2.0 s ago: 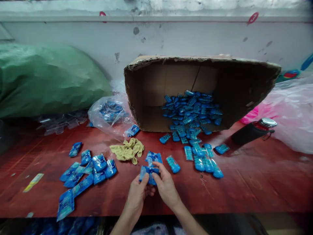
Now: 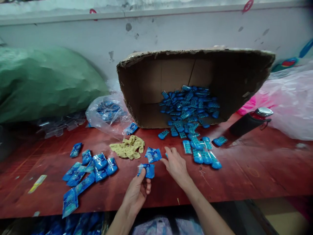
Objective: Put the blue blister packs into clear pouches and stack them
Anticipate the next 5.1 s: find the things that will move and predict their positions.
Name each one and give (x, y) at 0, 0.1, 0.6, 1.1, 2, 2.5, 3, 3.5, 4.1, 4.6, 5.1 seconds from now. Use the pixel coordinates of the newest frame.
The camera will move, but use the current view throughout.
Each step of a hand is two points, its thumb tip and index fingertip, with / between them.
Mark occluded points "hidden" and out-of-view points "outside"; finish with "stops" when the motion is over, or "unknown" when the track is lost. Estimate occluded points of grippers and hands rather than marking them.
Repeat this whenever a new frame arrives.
blue printed pouch: (147, 171) (146, 171) (146, 170) (148, 172) (149, 171) (148, 169) (146, 169) (144, 169) (153, 174) (154, 176) (149, 173)
blue blister pack: hidden hidden (168, 160) (169, 157) (167, 158) (163, 165) (160, 173) (152, 176) (155, 181) (156, 181) (152, 178)
left hand: (145, 168)/(146, 175) (145, 169)/(146, 175) (145, 169)/(146, 174) (148, 170)/(148, 175) (145, 171)/(148, 175) (144, 170)/(147, 173) (145, 168)/(147, 173) (147, 169)/(148, 170) (154, 177)/(158, 173) (155, 177)/(157, 178) (150, 173)/(154, 171)
right hand: (163, 159)/(164, 151) (165, 158)/(165, 152) (168, 156)/(167, 149) (153, 167)/(151, 163) (166, 159)/(166, 151) (163, 166)/(161, 158) (159, 172)/(155, 167) (154, 181)/(149, 172) (159, 196)/(153, 162) (158, 189)/(152, 166) (152, 181)/(151, 165)

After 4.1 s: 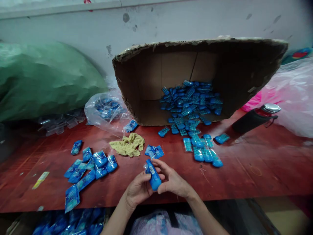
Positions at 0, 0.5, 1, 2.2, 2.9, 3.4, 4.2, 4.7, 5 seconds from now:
blue printed pouch: (152, 173) (153, 175) (148, 172) (105, 153) (99, 154) stops
left hand: (153, 175)/(158, 171) (154, 175)/(156, 176) (150, 171)/(154, 169) (126, 153)/(120, 146) (124, 168)/(121, 159) unknown
right hand: (158, 195)/(152, 160) (157, 188)/(151, 164) (151, 179)/(150, 163) (132, 154)/(133, 144) (158, 150)/(156, 150) (152, 157)/(150, 157) (152, 157)/(153, 163) (151, 158)/(151, 160) (154, 157)/(155, 165)

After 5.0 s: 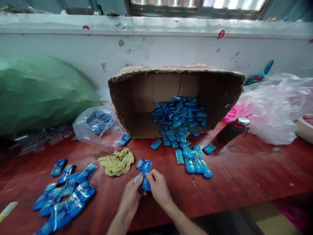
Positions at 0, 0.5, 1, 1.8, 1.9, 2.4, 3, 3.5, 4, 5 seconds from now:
blue printed pouch: (143, 181) (141, 183) (137, 183) (137, 184) (136, 184) (132, 183) (134, 181) (129, 181) (130, 177) (132, 176)
blue blister pack: (156, 144) (153, 145) (160, 167) (147, 186) (147, 186) (145, 186) (145, 188) (143, 187) (144, 184) (146, 184)
left hand: (144, 175)/(145, 180) (137, 177)/(137, 184) (134, 179)/(134, 185) (133, 178)/(135, 185) (132, 178)/(134, 186) (130, 178)/(131, 185) (134, 178)/(135, 180) (135, 178)/(133, 181) (133, 177)/(134, 178) (140, 176)/(141, 177)
right hand: (147, 173)/(148, 182) (152, 147)/(154, 145) (160, 169)/(157, 165) (148, 189)/(142, 183) (147, 189)/(142, 183) (146, 189)/(141, 183) (144, 190)/(141, 184) (147, 191)/(144, 183) (148, 187)/(148, 181) (148, 187)/(149, 183)

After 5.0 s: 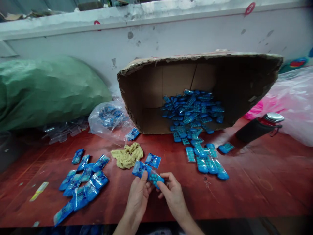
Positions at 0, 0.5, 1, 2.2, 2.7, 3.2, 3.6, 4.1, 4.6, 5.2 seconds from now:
blue printed pouch: (141, 170) (146, 170) (145, 173) (150, 175) (157, 172) (157, 170) (154, 176) (156, 181) (157, 183) (153, 179)
blue blister pack: (156, 179) (158, 181) (155, 182) (157, 180) (164, 176) (162, 175) (158, 181) (158, 188) (160, 190) (158, 183)
left hand: (149, 171)/(150, 172) (153, 172)/(153, 172) (151, 174)/(152, 173) (154, 175)/(154, 171) (136, 160)/(129, 152) (145, 170)/(147, 168) (154, 173)/(156, 173) (155, 179)/(160, 178) (158, 183)/(162, 181) (155, 178)/(156, 174)
right hand: (157, 182)/(158, 178) (157, 182)/(159, 180) (157, 188)/(158, 182) (162, 187)/(159, 174) (168, 180)/(166, 172) (165, 181)/(164, 172) (161, 190)/(161, 174) (158, 204)/(158, 168) (161, 206)/(156, 172) (162, 189)/(162, 173)

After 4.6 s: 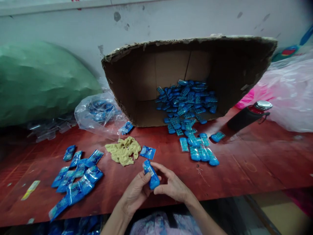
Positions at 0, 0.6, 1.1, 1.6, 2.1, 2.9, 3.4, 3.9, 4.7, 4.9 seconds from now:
blue blister pack: (154, 180) (152, 173) (151, 173) (152, 176) (153, 179) (154, 186) hidden hidden hidden hidden
left hand: (152, 174)/(156, 172) (149, 169)/(150, 166) (145, 164)/(145, 168) (148, 170)/(151, 169) (152, 170)/(154, 165) (156, 177)/(157, 173) unknown
right hand: (155, 194)/(150, 164) (156, 179)/(156, 164) (153, 178)/(156, 162) (155, 185)/(155, 159) (155, 190)/(155, 160) (151, 180)/(147, 171) (175, 156)/(173, 144) (191, 138)/(191, 132) (192, 111)/(192, 107) (191, 115)/(188, 111)

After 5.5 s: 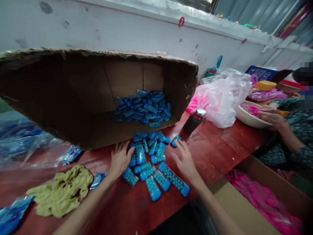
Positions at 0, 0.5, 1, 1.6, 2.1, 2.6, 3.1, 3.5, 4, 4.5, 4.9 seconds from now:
blue printed pouch: hidden hidden hidden (97, 187) (85, 207) (87, 219) (85, 220) (86, 227) (89, 219) (85, 222) (80, 224)
blue blister pack: (130, 176) (130, 176) (130, 176) (130, 176) (130, 176) (130, 176) (130, 176) (132, 184) (99, 214) (95, 219) (95, 218)
bunch of blue blister packs: (149, 150) (146, 158) (144, 150) stops
left hand: (134, 148)/(131, 142) (140, 171)/(136, 161) (77, 202)/(70, 190) (57, 213)/(50, 203) (88, 208)/(96, 200) (89, 214)/(94, 208) (87, 214)/(94, 210) (84, 217)/(82, 225) (85, 215)/(87, 222) (81, 217)/(84, 224) (74, 221)/(78, 227)
right hand: (171, 155)/(171, 143) (150, 182)/(147, 169) (95, 193)/(92, 179) (103, 186)/(101, 182) (97, 206)/(92, 203) (92, 210)/(93, 213) (94, 208)/(93, 218) (130, 188)/(130, 175) (104, 212)/(111, 188) (102, 221)/(105, 197) (103, 222)/(107, 198)

